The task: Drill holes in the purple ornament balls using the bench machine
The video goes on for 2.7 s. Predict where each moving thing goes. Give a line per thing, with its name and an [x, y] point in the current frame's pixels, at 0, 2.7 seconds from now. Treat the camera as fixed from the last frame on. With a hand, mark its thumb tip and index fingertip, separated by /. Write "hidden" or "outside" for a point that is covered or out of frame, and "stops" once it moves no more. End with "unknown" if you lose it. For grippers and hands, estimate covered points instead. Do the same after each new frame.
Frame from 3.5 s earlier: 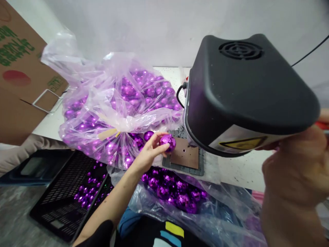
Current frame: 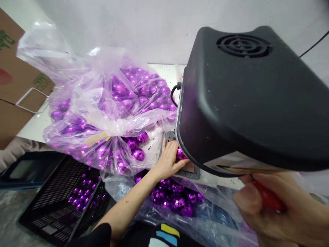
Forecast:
left hand: [189, 159]/[186, 148] [153, 144]/[154, 131]
right hand: [237, 177]/[239, 182] [303, 101]/[267, 111]

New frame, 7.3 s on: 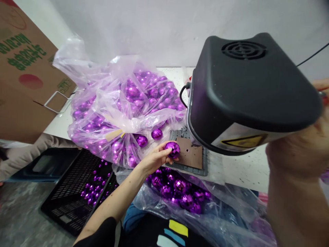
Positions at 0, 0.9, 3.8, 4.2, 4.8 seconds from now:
purple ornament ball: [172, 150] [190, 149] hidden hidden hidden
purple ornament ball: [157, 134] [157, 134] [157, 134] [158, 136] [185, 146]
red drill press lever handle: [324, 96] [319, 99] hidden hidden [316, 101]
left hand: [172, 149]/[176, 144] [194, 156]/[190, 146] [162, 156]/[164, 144] [163, 140]/[160, 129] [190, 150]/[187, 142]
right hand: [290, 91]/[274, 88] [305, 89]/[274, 93] unknown

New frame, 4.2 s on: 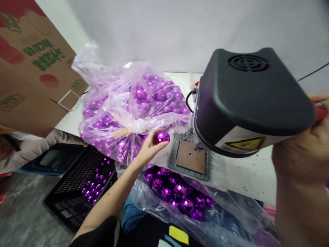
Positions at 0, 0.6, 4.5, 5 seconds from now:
purple ornament ball: [162, 138] [188, 150] hidden hidden
purple ornament ball: [146, 141] [146, 141] [152, 139] [177, 154]
left hand: [167, 142]/[165, 131] [193, 154]/[191, 145] [155, 143]/[155, 133] [177, 152]/[180, 149]

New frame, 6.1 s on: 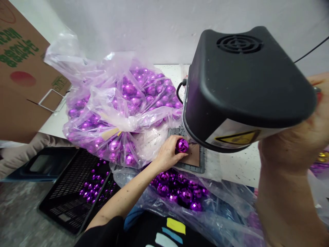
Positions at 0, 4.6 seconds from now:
red drill press lever handle: [316, 94] [314, 101]
left hand: [186, 152]/[184, 140] [171, 137]/[169, 125]
right hand: [302, 79]/[271, 95] [285, 86]/[268, 91]

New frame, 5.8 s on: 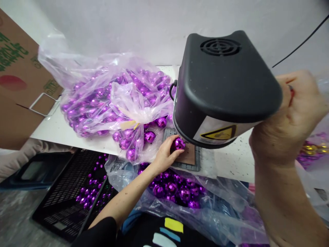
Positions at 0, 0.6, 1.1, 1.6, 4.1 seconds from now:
left hand: [183, 149]/[181, 139] [183, 152]/[182, 141] [180, 144]/[175, 135] [187, 152]/[185, 145] [189, 152]/[185, 140]
right hand: [286, 79]/[251, 93] [275, 79]/[254, 91] [279, 80]/[246, 88] [276, 80]/[250, 90] unknown

